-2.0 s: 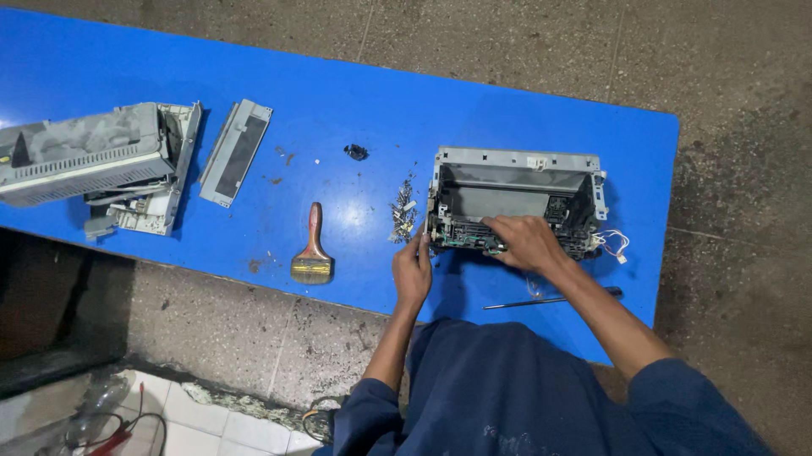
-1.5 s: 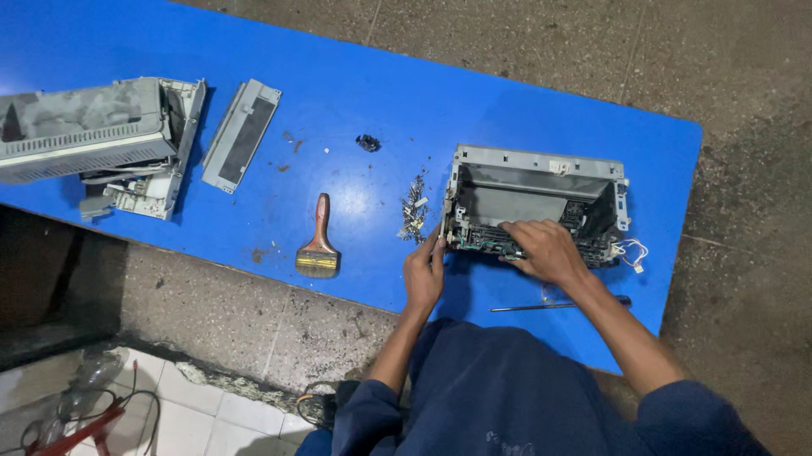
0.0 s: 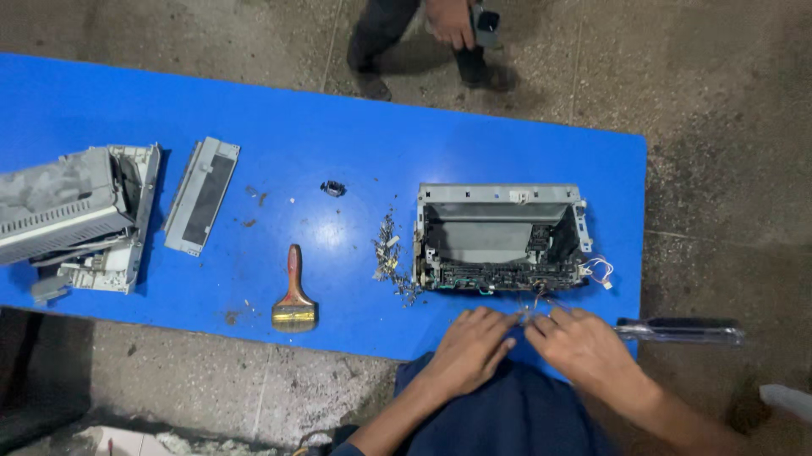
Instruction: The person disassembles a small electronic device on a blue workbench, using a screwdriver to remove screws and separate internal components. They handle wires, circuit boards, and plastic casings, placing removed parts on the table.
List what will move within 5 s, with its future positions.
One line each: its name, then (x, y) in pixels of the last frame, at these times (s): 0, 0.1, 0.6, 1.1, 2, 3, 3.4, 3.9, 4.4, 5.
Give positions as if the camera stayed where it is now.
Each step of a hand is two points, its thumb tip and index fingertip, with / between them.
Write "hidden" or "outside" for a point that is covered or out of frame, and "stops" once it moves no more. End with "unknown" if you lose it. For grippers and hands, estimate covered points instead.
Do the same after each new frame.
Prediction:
dark-handled screwdriver: (631, 328) (621, 316) (575, 286) (522, 302) (468, 313) (438, 307) (425, 305) (419, 291) (415, 278) (426, 303)
left hand: (509, 344)/(512, 316) (505, 347)/(511, 324) (494, 311)/(495, 302) (414, 277)/(420, 262) (458, 301)/(417, 269) (435, 310)/(438, 289) (430, 307)/(429, 286) (433, 313)/(435, 295) (416, 305)/(409, 295) (430, 309)/(435, 296)
right hand: (547, 347)/(538, 332) (529, 344)/(524, 330) (583, 343)/(646, 254) (497, 306)/(496, 281) (459, 334)/(465, 323) (425, 313)/(421, 304) (407, 344)/(396, 313) (437, 315)/(444, 320) (412, 286)/(397, 288) (420, 333)/(406, 320)

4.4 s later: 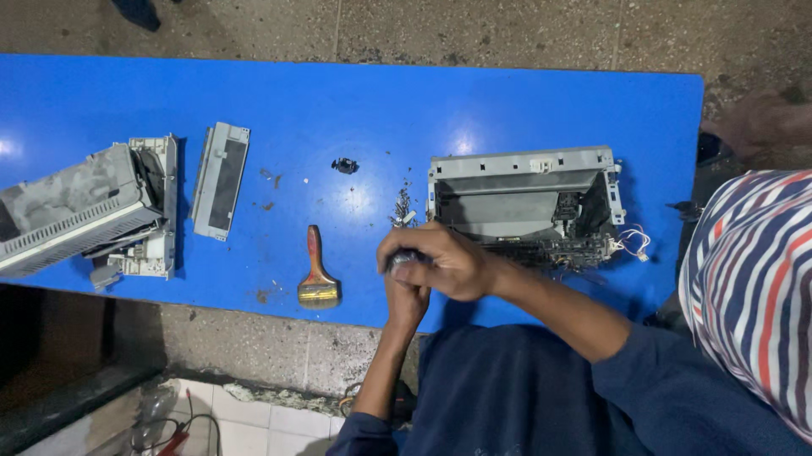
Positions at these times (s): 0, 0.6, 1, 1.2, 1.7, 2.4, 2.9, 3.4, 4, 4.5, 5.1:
dark-handled screwdriver: (405, 262) (419, 290) (426, 305) (427, 273) (426, 275) (431, 239) (415, 252) (433, 245) (436, 235) (431, 227) (420, 231)
left hand: (430, 272)/(423, 262) (440, 279)/(445, 264) (441, 279)/(443, 260) (436, 284)/(428, 262) (450, 282)/(427, 259) (438, 260)/(441, 258) (439, 253)/(444, 253) (447, 242)/(440, 234) (448, 240)/(436, 226) (451, 235)/(432, 219) (447, 236)/(428, 228)
right hand: (399, 273)/(388, 273) (415, 319)/(402, 304) (435, 316)/(427, 324) (433, 281)/(427, 297) (404, 252)/(419, 291) (422, 255)/(445, 246) (416, 266)/(414, 260) (428, 254)/(440, 257) (410, 246)/(420, 245) (425, 252)/(412, 230) (404, 256)/(402, 236)

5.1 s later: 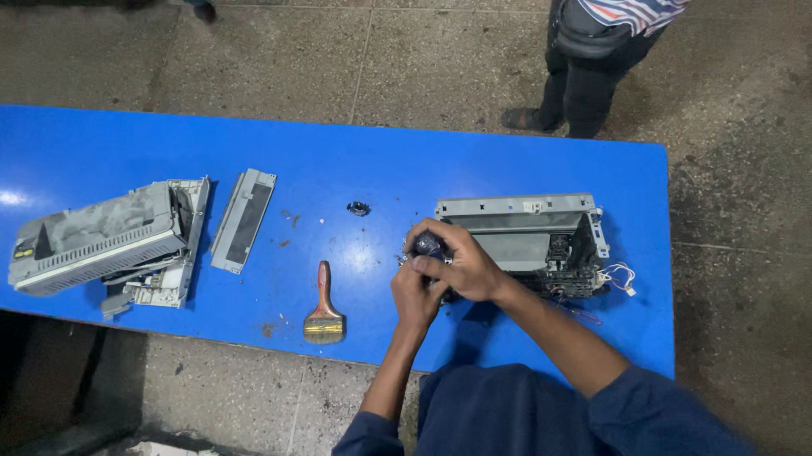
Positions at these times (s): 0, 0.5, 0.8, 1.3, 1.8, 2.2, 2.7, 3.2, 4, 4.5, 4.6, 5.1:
dark-handled screwdriver: (429, 247) (419, 256) (445, 237) (485, 235) (473, 235) (474, 235) (488, 276) (604, 358) (528, 339) stops
printer fuser assembly with roller and wires: (527, 282) (527, 282) (527, 282) (527, 282) (527, 282) (527, 282) (527, 282) (527, 282) (528, 281) (537, 288) (542, 294) (619, 292)
left hand: (449, 275)/(433, 266) (442, 271)/(429, 273) (421, 277)/(411, 291) (432, 290)/(435, 285) (444, 294)/(436, 285) (446, 297)/(440, 289) (445, 300)/(458, 298) (428, 314)/(416, 308) (502, 289)/(513, 268) (518, 306)/(524, 269) (522, 309)/(533, 272) (586, 362)/(570, 344)
right hand: (415, 264)/(413, 254) (410, 273)/(407, 255) (442, 252)/(425, 236) (515, 228)/(478, 215) (484, 241)/(461, 221) (484, 240)/(464, 218) (526, 281)/(492, 258) (535, 372)/(536, 353) (520, 343)/(513, 329) (564, 313)/(549, 265) (570, 320)/(555, 271) (623, 348)/(626, 311)

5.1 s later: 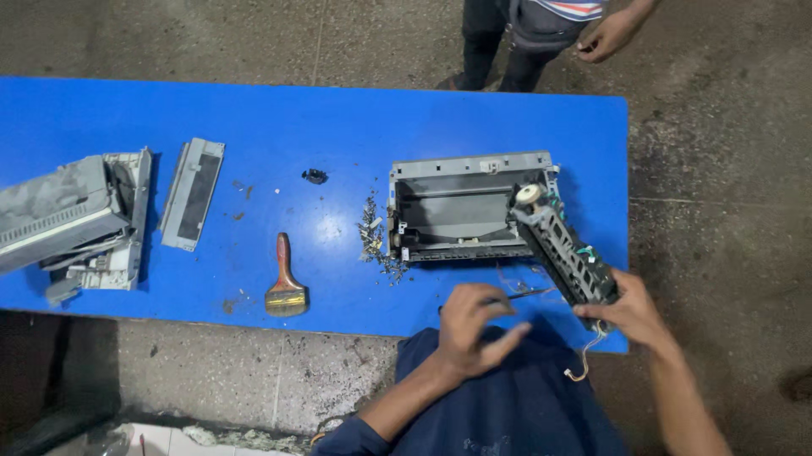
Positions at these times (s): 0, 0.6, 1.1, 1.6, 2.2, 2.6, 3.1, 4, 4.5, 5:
printer fuser assembly with roller and wires: (563, 255) (501, 303) (497, 305) (482, 305) (509, 300) (476, 352) (438, 383) (436, 367) (430, 377) (431, 378)
left hand: (527, 326)/(511, 310) (421, 259)/(469, 239) (405, 281)/(451, 262) (400, 275)/(446, 258) (516, 313)/(502, 265) (498, 383)/(490, 325) (496, 399)/(499, 340) (493, 397)/(491, 346) (498, 396)/(493, 343) (478, 325)/(504, 339)
right hand: (571, 309)/(575, 273) (527, 306)/(512, 318) (509, 317)/(507, 339) (502, 315)/(500, 335) (542, 298)/(557, 257) (558, 346)/(547, 305) (550, 351)/(552, 319) (562, 363)/(561, 324) (563, 366)/(557, 313) (564, 317)/(557, 287)

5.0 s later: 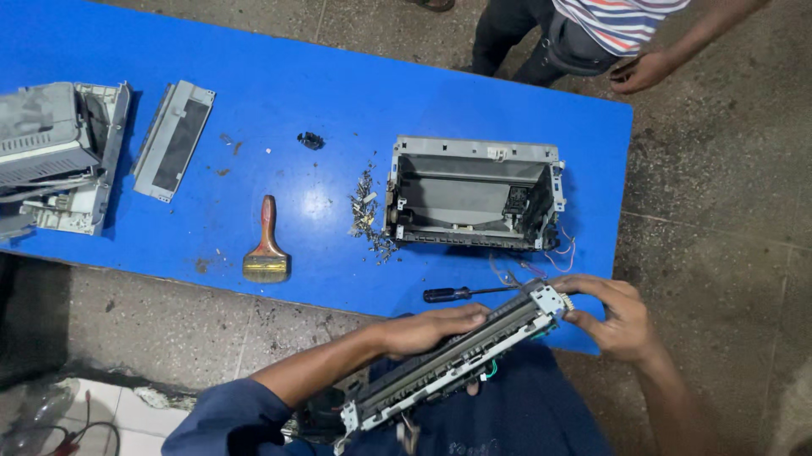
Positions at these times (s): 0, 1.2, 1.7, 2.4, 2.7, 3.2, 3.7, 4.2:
printer fuser assembly with roller and wires: (454, 361) (455, 374) (457, 372) (458, 373) (453, 374) (456, 378) (443, 376) (460, 373)
left hand: (481, 313)/(501, 331) (493, 333)/(500, 343) (495, 332)/(499, 352) (499, 335)/(507, 353) (493, 347)/(513, 342) (507, 339)/(515, 346) (414, 371)/(392, 339) (491, 387)/(477, 376)
right hand: (563, 316)/(560, 286) (574, 349)/(569, 319) (575, 343)/(579, 330) outside/(513, 371) (455, 451)/(419, 376) (520, 420)/(494, 364) (398, 380)/(372, 337) (453, 370)/(419, 304)

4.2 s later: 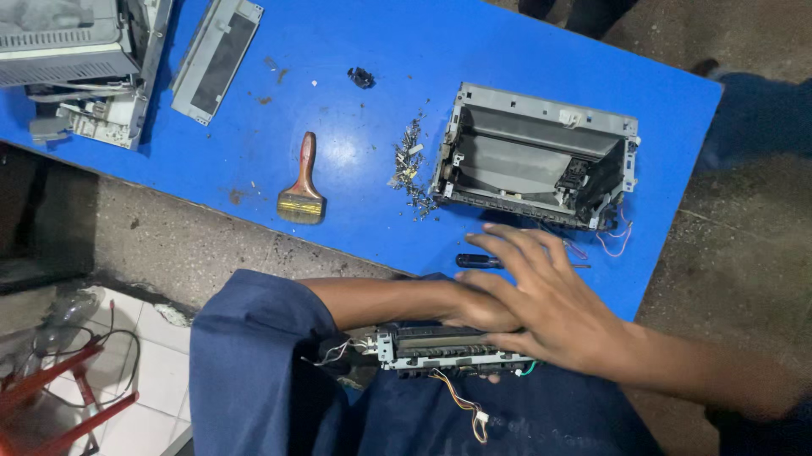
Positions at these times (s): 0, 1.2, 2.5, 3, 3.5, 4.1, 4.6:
printer fuser assembly with roller and wires: (480, 348) (437, 306) (476, 309) (503, 302) (493, 305) (504, 294) (488, 276)
left hand: (512, 368)/(495, 353) (486, 252)/(487, 273) (476, 349)/(516, 285) (500, 344)/(548, 277) (493, 349)/(542, 286) (498, 335)/(548, 263) (480, 317)/(544, 250)
right hand: (485, 347)/(462, 274) (627, 240)/(600, 232) (579, 350)/(594, 306) (617, 348)/(632, 311) (623, 342)/(622, 324) (647, 337)/(661, 328) (618, 340)/(643, 297)

